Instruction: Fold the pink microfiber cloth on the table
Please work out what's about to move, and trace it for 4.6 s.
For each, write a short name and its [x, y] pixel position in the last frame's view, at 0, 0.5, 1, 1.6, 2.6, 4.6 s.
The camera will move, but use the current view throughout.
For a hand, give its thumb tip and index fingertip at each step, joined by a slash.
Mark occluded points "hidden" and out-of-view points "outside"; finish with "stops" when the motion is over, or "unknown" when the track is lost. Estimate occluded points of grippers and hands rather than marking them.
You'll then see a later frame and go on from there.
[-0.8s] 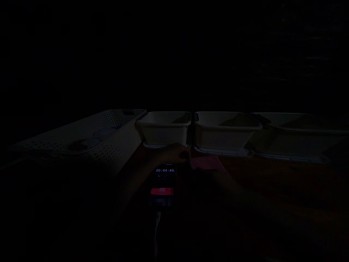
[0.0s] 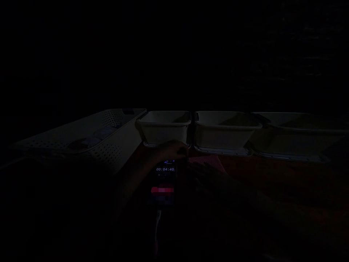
left hand: [185, 157]/[188, 157] [186, 158]/[190, 159] [187, 158]/[189, 158] [187, 162]/[191, 161] stops
right hand: [197, 190]/[189, 169] [197, 189]/[188, 168] [197, 190]/[189, 170] [197, 188]/[187, 170] [199, 182]/[194, 179] [196, 169]/[201, 176]

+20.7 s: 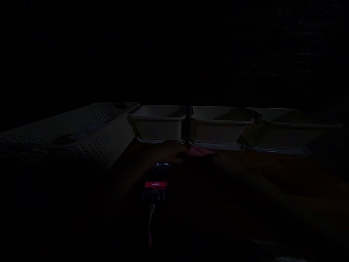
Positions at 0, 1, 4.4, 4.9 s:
pink microfiber cloth: [200, 152] [200, 159] [198, 170] [198, 165]
left hand: [182, 160]/[188, 161] [184, 157]/[189, 157] [182, 150]/[187, 151] [183, 155]/[190, 158]
right hand: [197, 161]/[189, 160] [197, 172]/[189, 158] [200, 175]/[191, 160] [198, 168]/[190, 154]

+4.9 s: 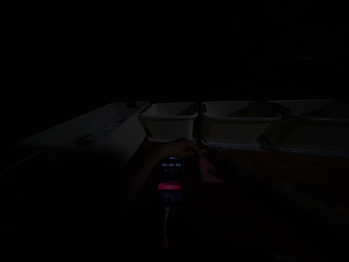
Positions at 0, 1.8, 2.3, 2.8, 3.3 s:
pink microfiber cloth: [212, 167] [210, 166] [211, 164] [212, 161] [214, 157]

